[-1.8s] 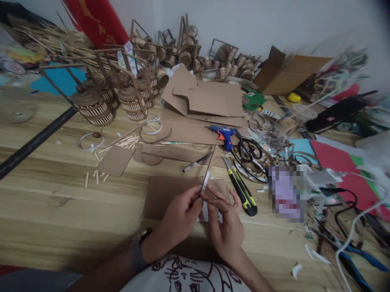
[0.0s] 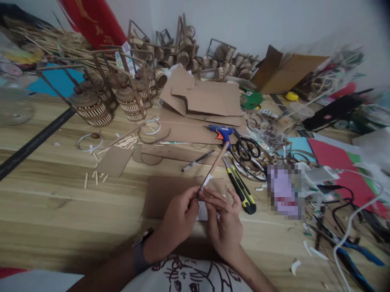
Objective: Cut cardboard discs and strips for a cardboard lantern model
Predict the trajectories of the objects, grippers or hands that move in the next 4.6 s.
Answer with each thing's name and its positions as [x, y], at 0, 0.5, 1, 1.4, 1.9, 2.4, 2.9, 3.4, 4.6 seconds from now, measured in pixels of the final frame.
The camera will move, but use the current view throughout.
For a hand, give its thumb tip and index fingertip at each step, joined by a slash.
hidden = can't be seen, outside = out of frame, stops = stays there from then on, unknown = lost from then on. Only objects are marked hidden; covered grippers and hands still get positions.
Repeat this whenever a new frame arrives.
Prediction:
thin cardboard strip with white label: [207, 180] [203, 180] [205, 185] [204, 186] [206, 186] [204, 187] stops
left hand: [197, 199]/[208, 194] [201, 194]/[209, 194] [204, 198]/[211, 200] stops

